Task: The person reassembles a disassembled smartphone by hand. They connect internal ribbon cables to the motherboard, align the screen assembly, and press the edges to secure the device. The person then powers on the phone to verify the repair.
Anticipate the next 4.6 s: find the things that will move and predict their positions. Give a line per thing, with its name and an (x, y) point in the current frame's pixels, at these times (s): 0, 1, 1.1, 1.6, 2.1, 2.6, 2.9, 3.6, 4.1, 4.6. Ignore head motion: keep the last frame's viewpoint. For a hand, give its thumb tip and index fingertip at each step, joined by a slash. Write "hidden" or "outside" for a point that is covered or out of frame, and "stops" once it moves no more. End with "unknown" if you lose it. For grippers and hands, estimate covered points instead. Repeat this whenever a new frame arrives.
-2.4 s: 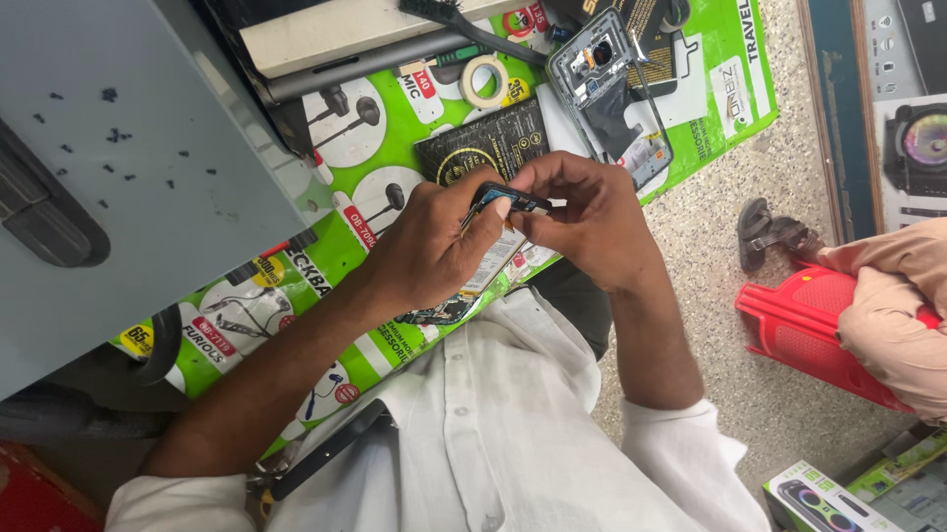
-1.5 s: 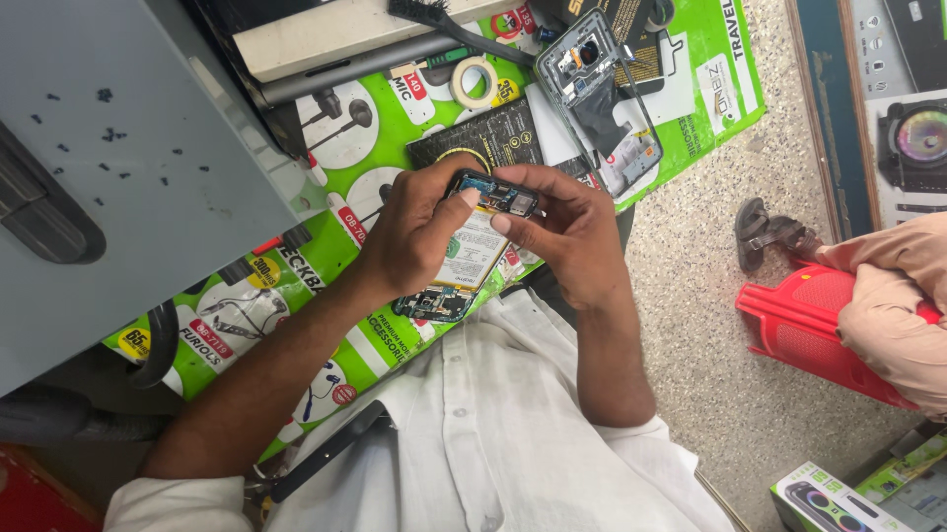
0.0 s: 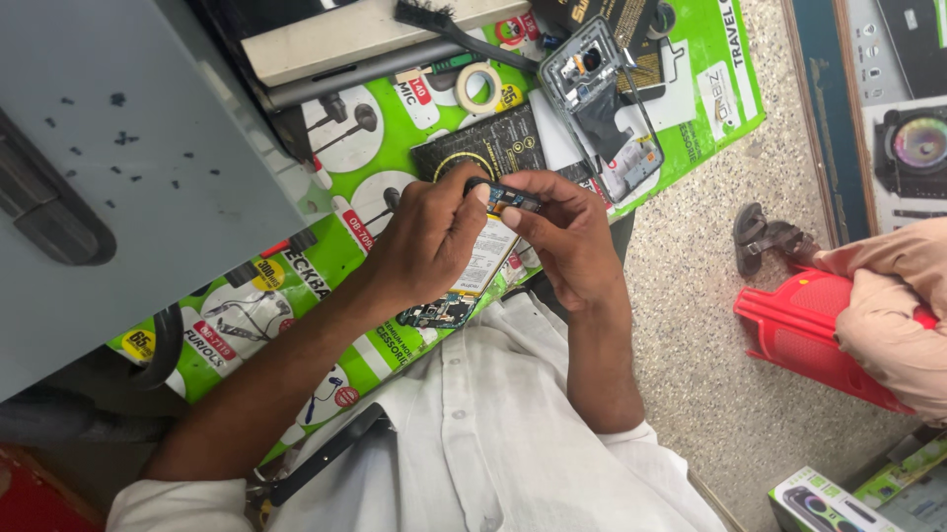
opened smartphone with exposed battery: (472, 256) (468, 259) (468, 260) (470, 255) (502, 217) (475, 131) (447, 132) (415, 128) (420, 139) (427, 145)
left hand: (484, 190)/(483, 199) (490, 225)/(478, 214) (490, 228)/(477, 217) (490, 223)/(481, 206) (492, 209)/(485, 166) (448, 168)/(434, 62) (472, 196)/(445, 68) (356, 108)/(446, 90) (351, 119)/(458, 105) (360, 124)/(461, 108)
right hand: (510, 216)/(508, 183) (510, 218)/(513, 193) (508, 216)/(514, 194) (508, 227)/(515, 188) (571, 194)/(585, 169) (496, 229)/(514, 186) (460, 251)/(484, 194) (495, 232)/(541, 209) (462, 248)/(506, 278) (454, 248)/(497, 278)

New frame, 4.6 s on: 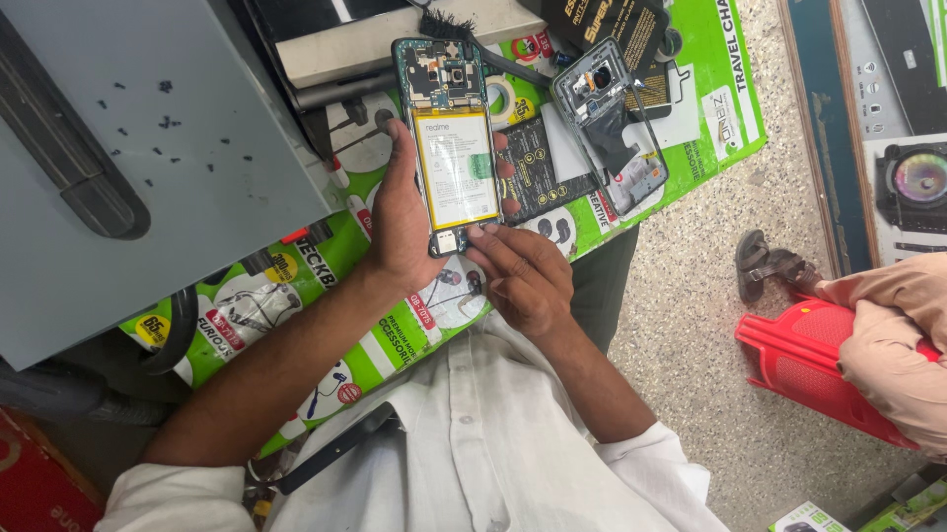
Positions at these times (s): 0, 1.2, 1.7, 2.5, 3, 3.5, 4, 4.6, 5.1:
opened smartphone with exposed battery: (447, 148) (446, 145) (449, 147) (473, 158) (518, 194) (521, 187) (429, 149) (529, 283) (498, 252)
left hand: (385, 125)/(480, 116) (383, 123)/(483, 111) (389, 130)/(484, 114) (420, 135)/(510, 138) (514, 232)/(540, 201) (522, 224)/(541, 184) (471, 224)/(443, 89) (418, 173)/(551, 240) (493, 182)/(540, 236)
right hand: (468, 249)/(508, 278) (472, 256)/(504, 292) (475, 257)/(503, 288) (459, 270)/(493, 293) (563, 196)/(569, 155) (563, 167)/(563, 142) (518, 225)/(521, 194) (607, 224)/(611, 191) (534, 222)/(560, 189)

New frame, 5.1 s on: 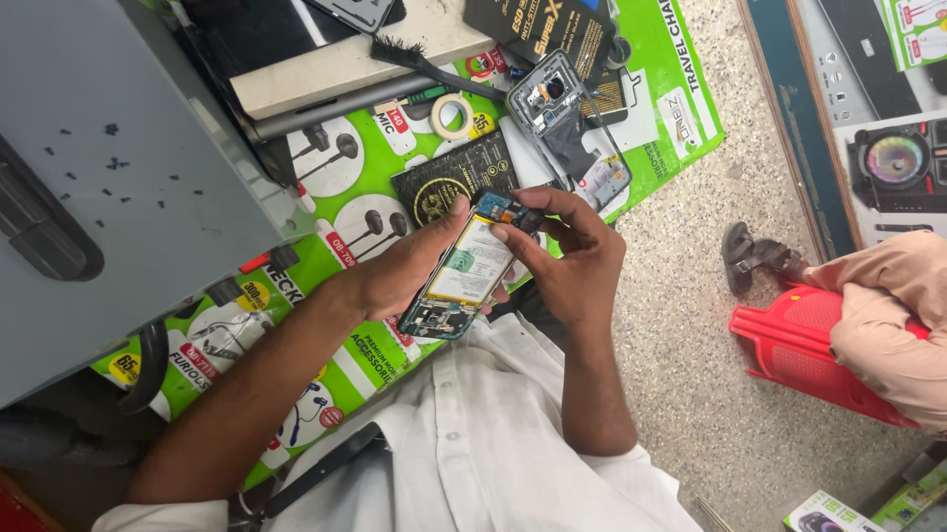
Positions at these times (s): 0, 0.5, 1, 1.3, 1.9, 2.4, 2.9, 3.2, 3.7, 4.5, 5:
opened smartphone with exposed battery: (471, 266) (465, 263) (461, 267) (461, 280) (465, 286) (464, 288) (459, 287) (463, 280) (467, 268) (477, 275) (481, 274)
left hand: (458, 198)/(511, 247) (456, 196)/(509, 231) (474, 218)/(508, 239) (493, 250)/(522, 223) (497, 268)/(525, 236) (496, 274)/(528, 238) (496, 272)/(513, 222) (494, 267)/(522, 229) (472, 219)/(511, 236) (475, 251)/(526, 219) (483, 226)/(525, 192)
right hand: (503, 234)/(526, 200) (500, 241)/(517, 225) (513, 238)/(519, 219) (503, 239)/(509, 203) (504, 246)/(511, 217) (508, 248)/(515, 223) (503, 236)/(509, 219) (526, 229)/(528, 209) (523, 238)/(530, 222) (524, 279)/(533, 265) (528, 242)/(539, 218)

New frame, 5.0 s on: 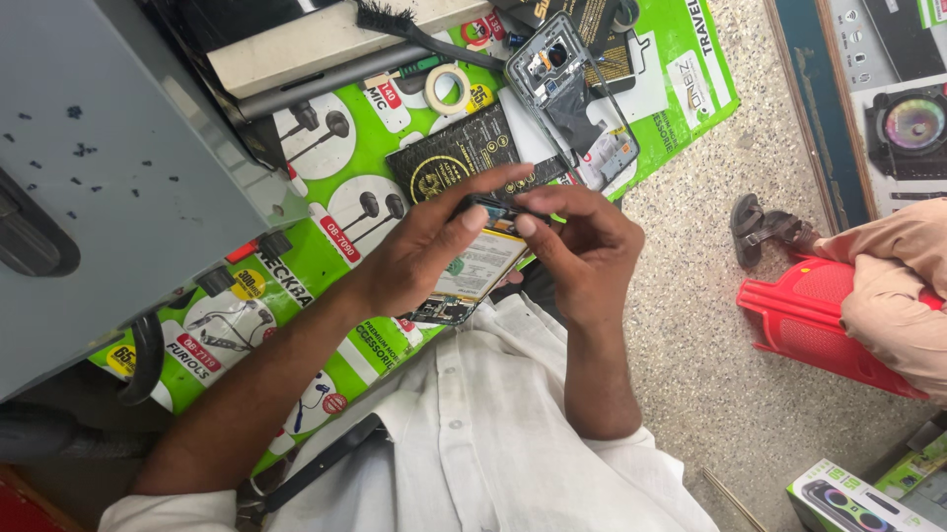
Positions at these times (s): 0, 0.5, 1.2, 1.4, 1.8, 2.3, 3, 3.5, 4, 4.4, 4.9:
opened smartphone with exposed battery: (475, 263) (461, 263) (456, 261) (454, 257) (449, 258) (444, 251) (447, 256) (444, 256) (446, 256) (452, 262) (455, 266)
left hand: (476, 214)/(521, 175) (472, 201)/(511, 181) (483, 207)/(504, 172) (476, 200)/(500, 175) (471, 202)/(499, 168) (440, 171)/(483, 155) (433, 167)/(478, 160) (438, 177)/(478, 160) (454, 199)/(485, 153) (464, 226)/(494, 158) (467, 230)/(498, 162)
right hand: (525, 227)/(536, 202) (513, 211)/(514, 190) (500, 214)/(499, 191) (500, 209)/(499, 184) (500, 202)/(497, 185) (475, 215)/(481, 193) (470, 213)/(475, 189) (469, 209)/(475, 192) (467, 238)/(472, 224) (507, 211)/(511, 181) (498, 219)/(504, 190)

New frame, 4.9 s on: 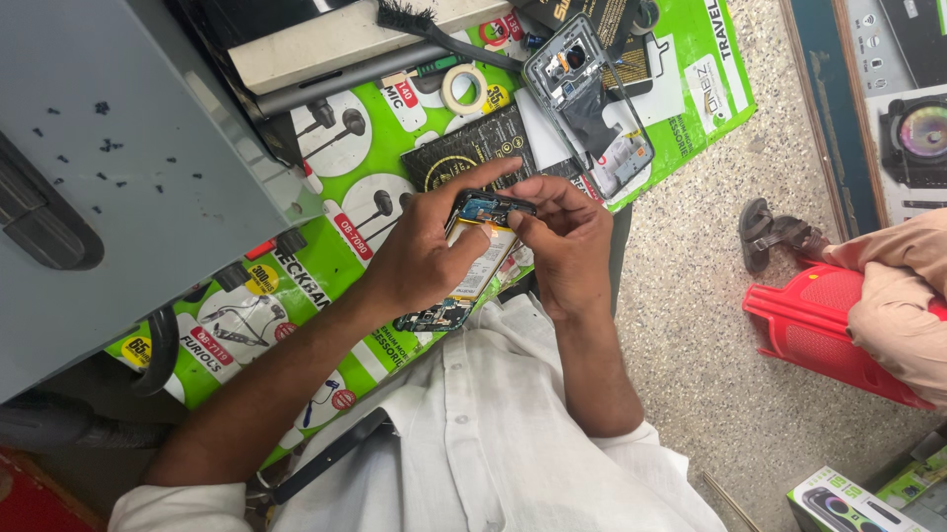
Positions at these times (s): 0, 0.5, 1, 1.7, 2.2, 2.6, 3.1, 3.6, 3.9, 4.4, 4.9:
left hand: (480, 228)/(513, 160) (481, 200)/(511, 177) (475, 202)/(510, 170) (470, 200)/(513, 175) (468, 212)/(515, 166) (467, 213)/(515, 175) (470, 205)/(516, 164) (487, 210)/(511, 175) (490, 209)/(514, 180) (494, 219)/(517, 176) (495, 230)/(517, 183)
right hand: (511, 218)/(517, 189) (514, 216)/(521, 192) (506, 223)/(514, 195) (510, 214)/(512, 200) (504, 210)/(512, 195) (504, 219)/(515, 205) (514, 220)/(507, 195) (523, 222)/(511, 192) (520, 220)/(515, 191) (521, 225)/(518, 199) (526, 237)/(523, 205)

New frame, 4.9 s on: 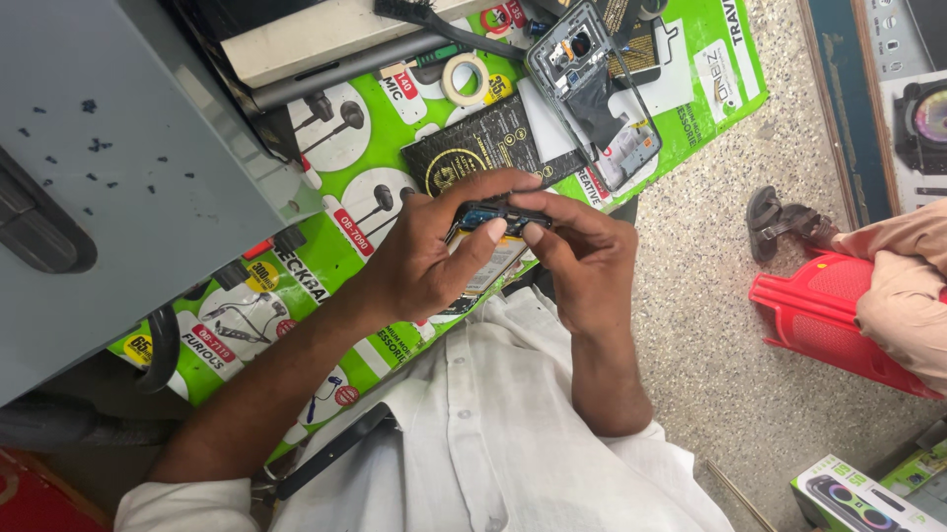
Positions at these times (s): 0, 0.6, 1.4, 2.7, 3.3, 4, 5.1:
opened smartphone with exposed battery: (479, 263) (493, 267) (491, 272) (489, 264) (473, 264) (475, 262) (461, 260)
left hand: (496, 228)/(519, 178) (508, 266)/(535, 216) (493, 273)/(499, 224) (485, 265)/(484, 220) (460, 208)/(495, 159) (479, 220)/(500, 184) (478, 222)/(482, 136)
right hand: (528, 234)/(525, 200) (541, 267)/(542, 237) (519, 279)/(535, 243) (505, 261)/(519, 229) (520, 225)/(528, 187) (513, 225)/(527, 198) (496, 217)/(503, 195)

